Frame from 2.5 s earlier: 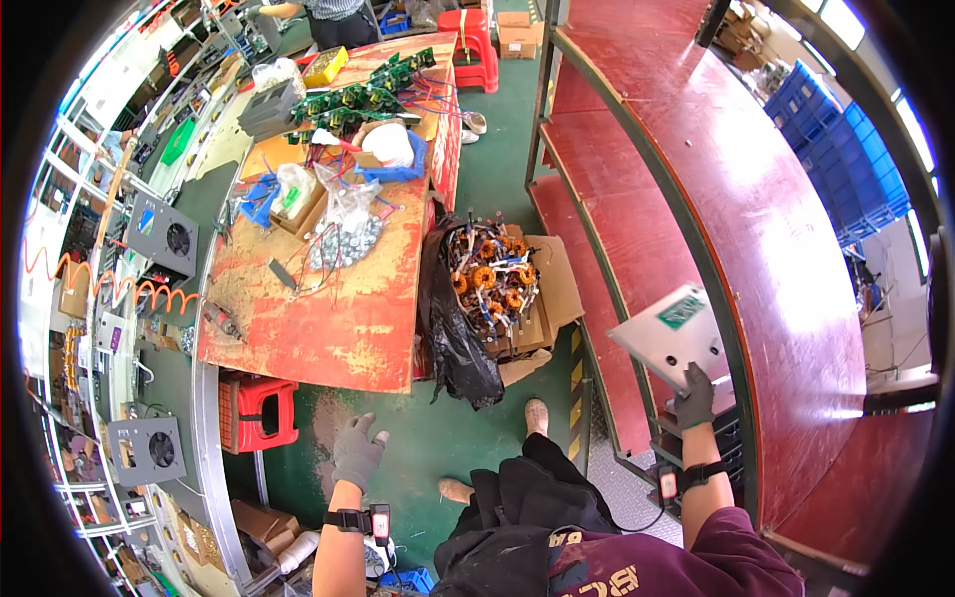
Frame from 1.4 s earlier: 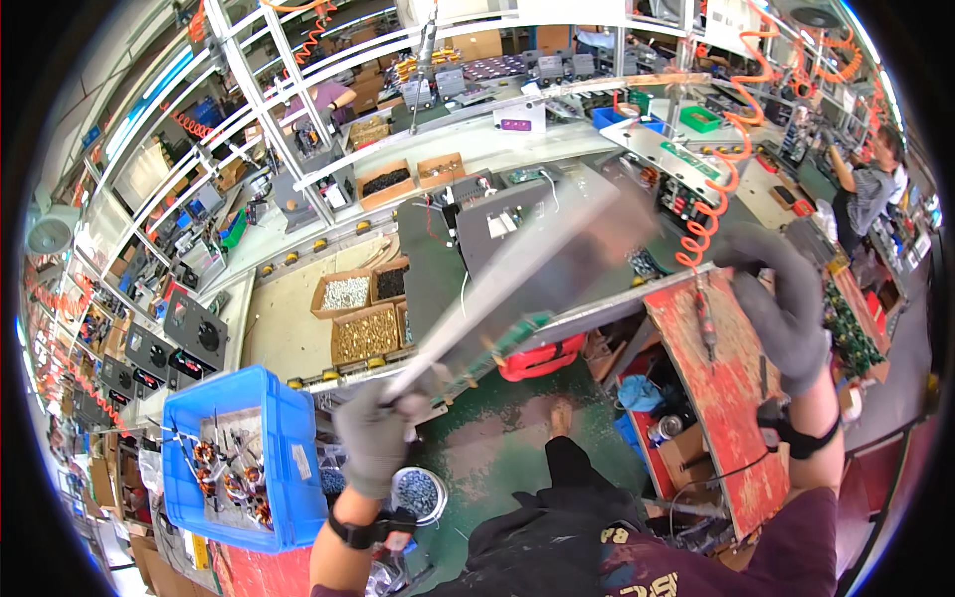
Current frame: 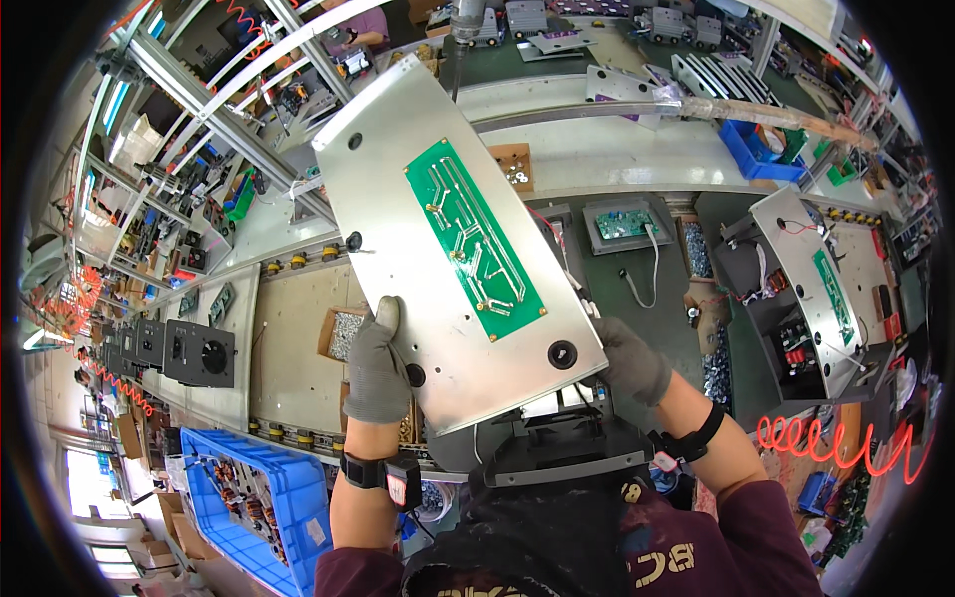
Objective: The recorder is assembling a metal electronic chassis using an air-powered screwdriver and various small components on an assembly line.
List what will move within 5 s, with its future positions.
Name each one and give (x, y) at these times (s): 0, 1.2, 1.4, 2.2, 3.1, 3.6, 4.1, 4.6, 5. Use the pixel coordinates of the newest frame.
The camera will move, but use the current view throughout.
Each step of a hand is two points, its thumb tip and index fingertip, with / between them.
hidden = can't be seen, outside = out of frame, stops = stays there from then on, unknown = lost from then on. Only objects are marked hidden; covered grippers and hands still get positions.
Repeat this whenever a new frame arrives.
silver metal plate with green circuit board: (455, 254) (543, 315) (536, 331) (535, 332) (542, 328) (549, 329) (540, 325) (549, 327) (549, 327)
left hand: (390, 298)/(411, 285) (517, 349)/(514, 330) (505, 355)/(501, 339) (498, 348)/(494, 329) (516, 347)/(496, 348) (521, 373)/(491, 350) (514, 397)/(490, 364) (401, 430)/(394, 419) (363, 411)/(363, 403)
right hand: (565, 367)/(540, 341) (705, 382)/(700, 385) (674, 493)/(672, 486) (651, 568)/(644, 559) (629, 321)/(629, 324) (630, 354)/(624, 323) (638, 349)/(637, 322) (735, 448)/(742, 432) (727, 520)/(729, 504)

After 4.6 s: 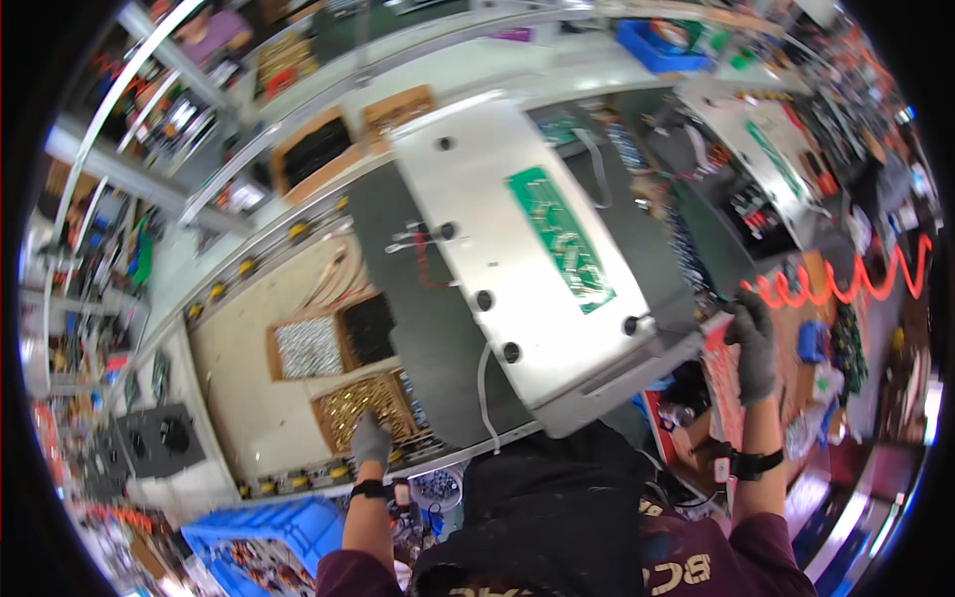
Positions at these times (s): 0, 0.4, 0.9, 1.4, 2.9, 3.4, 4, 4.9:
red pneumatic screwdriver: (749, 349) (749, 349) (750, 376) (611, 495) (593, 487) (587, 480) (627, 493) (692, 438)
left hand: (386, 428)/(373, 420) (339, 425)/(335, 417) (330, 429)/(333, 423) (494, 427)/(513, 428) (495, 361)/(487, 378) (504, 369)/(494, 375) (563, 401)/(564, 410) (593, 501)/(573, 487)
right hand: (739, 310)/(736, 294) (741, 389)/(736, 373) (737, 371)/(734, 359) (596, 497)/(600, 447) (548, 506)/(560, 458) (549, 483)/(565, 448) (579, 516)/(599, 463) (644, 460)/(638, 424)

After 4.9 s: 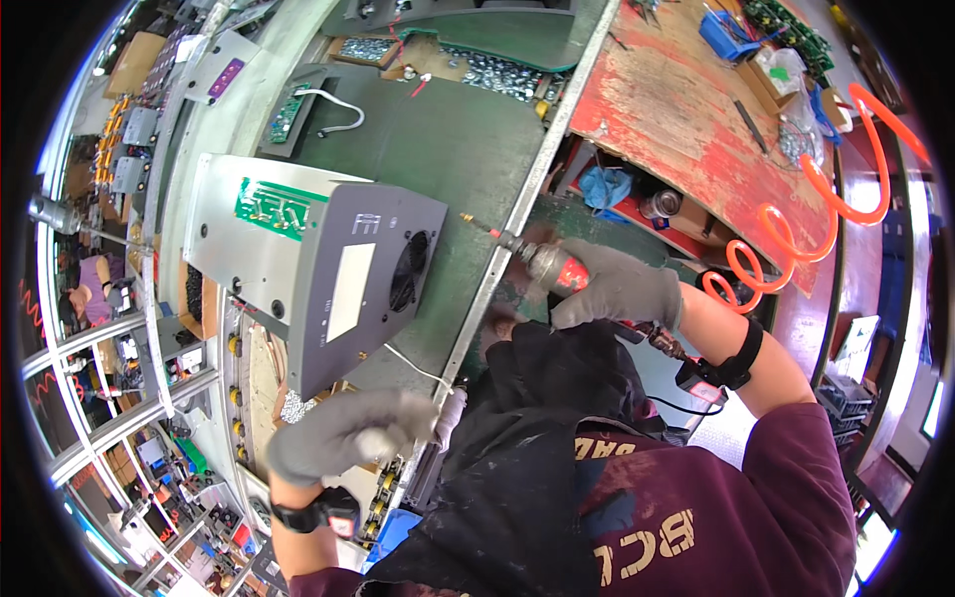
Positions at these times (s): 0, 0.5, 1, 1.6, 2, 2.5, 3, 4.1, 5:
red pneumatic screwdriver: (561, 272) (537, 250) (545, 82) (548, 79) (618, 49) (561, 64) (525, 94) (533, 252) (517, 233)
left hand: (403, 444)/(433, 419) (268, 218)/(293, 200) (649, 323)/(652, 309) (699, 337)/(668, 346) (647, 355)/(653, 341) (644, 296)/(659, 279) (681, 318)/(694, 299) (282, 354)/(253, 287) (347, 326)/(323, 257)
right hand: (554, 323)/(548, 276) (531, 299)/(534, 251) (510, 94)/(527, 93) (509, 108)/(560, 63) (579, 33)/(588, 46) (564, 4)/(521, 61) (509, 35)/(493, 73) (530, 295)/(533, 236) (526, 261)/(537, 209)

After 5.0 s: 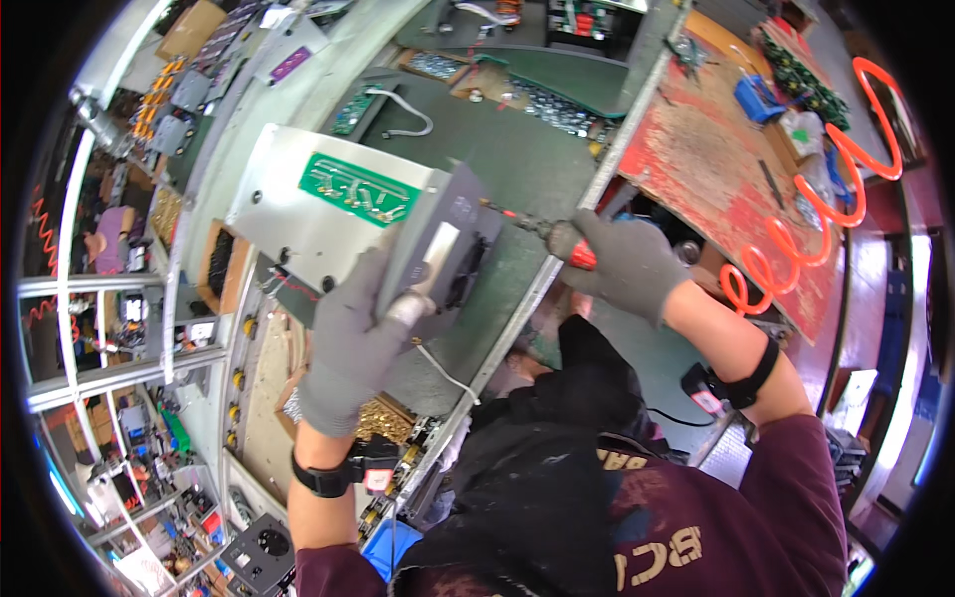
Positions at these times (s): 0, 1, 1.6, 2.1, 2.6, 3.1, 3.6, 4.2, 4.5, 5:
silver metal plate with green circuit board: (331, 206) (331, 206) (331, 206) (355, 216) (374, 205) (373, 227) (379, 233) (416, 165) (423, 141) (423, 141)
dark grey metal chassis: (448, 257) (448, 257) (448, 257) (461, 298) (505, 234) (521, 149) (530, 163) (567, 174) (609, 110) (609, 110)
red pneumatic screwdriver: (575, 246) (660, 135) (626, 130) (514, 126) hidden hidden hidden hidden hidden hidden
left hand: (417, 301)/(402, 233) (423, 316)/(381, 292) (325, 315)/(340, 296) (262, 257)/(251, 264) (255, 232)/(265, 233) (456, 330)/(458, 318) (401, 361)/(416, 340) (372, 278)/(368, 276) (376, 348)/(376, 345) (373, 308)/(367, 298)
right hand: (576, 275)/(589, 230) (650, 142)/(654, 119) (419, 58)/(413, 71) (420, 311)/(426, 277) (480, 192)/(491, 172) (491, 102)/(471, 90) (494, 122)/(487, 109) (558, 98)/(547, 90) (632, 66)/(616, 50) (651, 118)/(639, 94)

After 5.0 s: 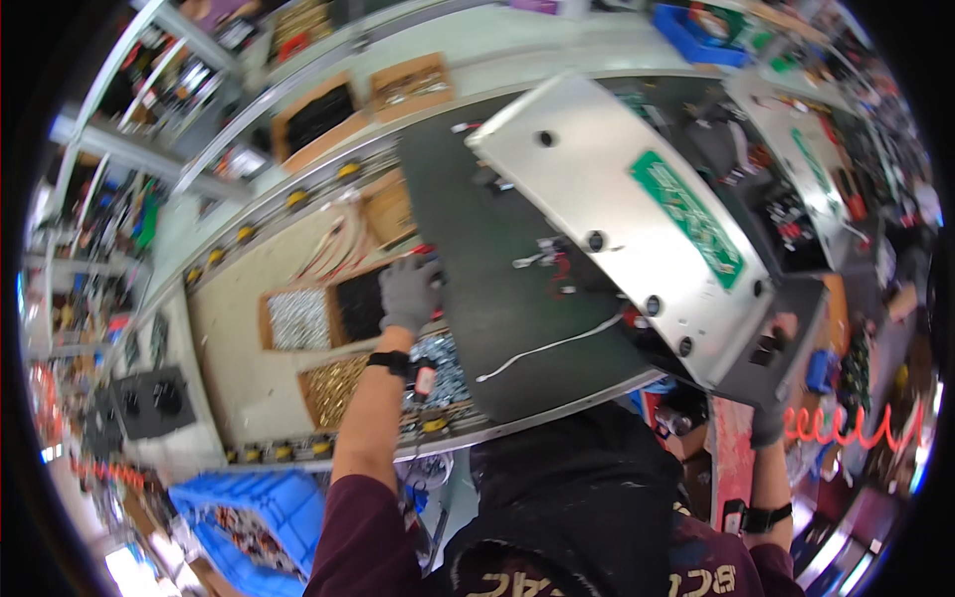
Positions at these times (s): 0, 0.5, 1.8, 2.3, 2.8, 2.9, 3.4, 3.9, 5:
red pneumatic screwdriver: hidden hidden (878, 423) (770, 536) (715, 445) (715, 422) (768, 267) (759, 247) (768, 435)
left hand: (431, 289)/(431, 274) (410, 282)/(418, 270) (556, 307)/(562, 325) (593, 352)/(590, 384) (568, 314)/(571, 356) (570, 315)/(567, 358) (437, 274)/(436, 268) (426, 284)/(432, 271) (610, 333)/(609, 362)
right hand: (770, 363)/(775, 331) (744, 403)/(767, 389) (897, 432)/(910, 369) (754, 557)/(781, 450) (668, 443)/(728, 363) (667, 421)/(720, 351) (735, 248)/(768, 215) (719, 230)/(742, 204) (725, 426)/(779, 362)

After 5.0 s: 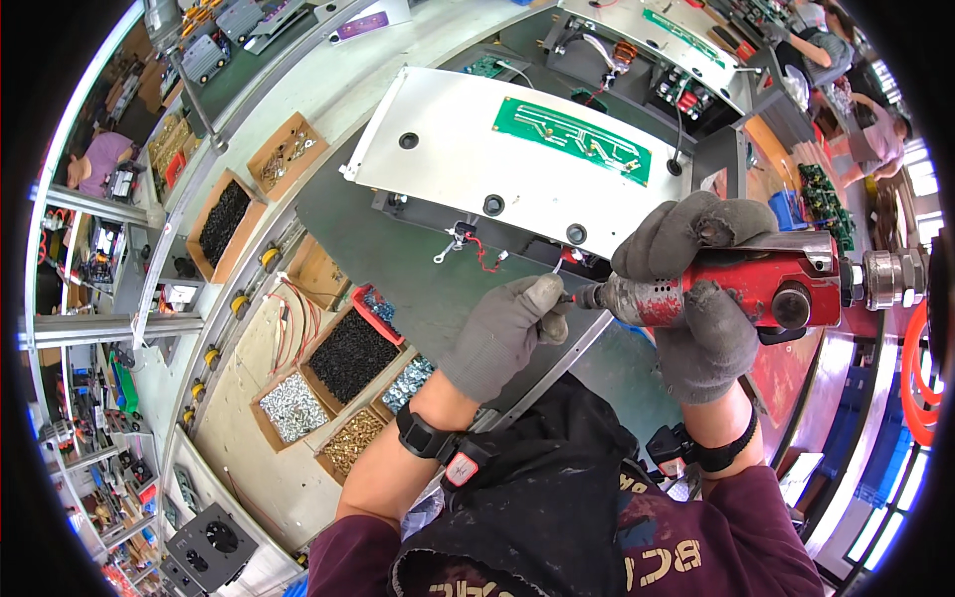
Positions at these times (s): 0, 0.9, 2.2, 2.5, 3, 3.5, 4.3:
silver metal plate with green circuit board: (522, 157) (522, 157) (522, 157) (522, 157) (522, 157) (524, 162) (483, 142)
dark grey metal chassis: (515, 242) (515, 242) (515, 242) (515, 242) (515, 242) (719, 221) (614, 247)
red pneumatic screwdriver: (724, 291) (743, 192) (831, 174) (781, 194) hidden hidden hidden
left hand: (545, 276)/(562, 303) (505, 350)/(515, 323) (548, 268)/(552, 272) (568, 262)/(574, 261) (565, 261)/(562, 251) (575, 220)/(565, 212) (374, 137)/(380, 147)
right hand: (679, 304)/(703, 216) (692, 173)/(705, 153) (846, 160)/(833, 143) (769, 180)/(766, 182) (720, 235)/(732, 230) (774, 181)/(784, 172) (540, 212)/(529, 175)

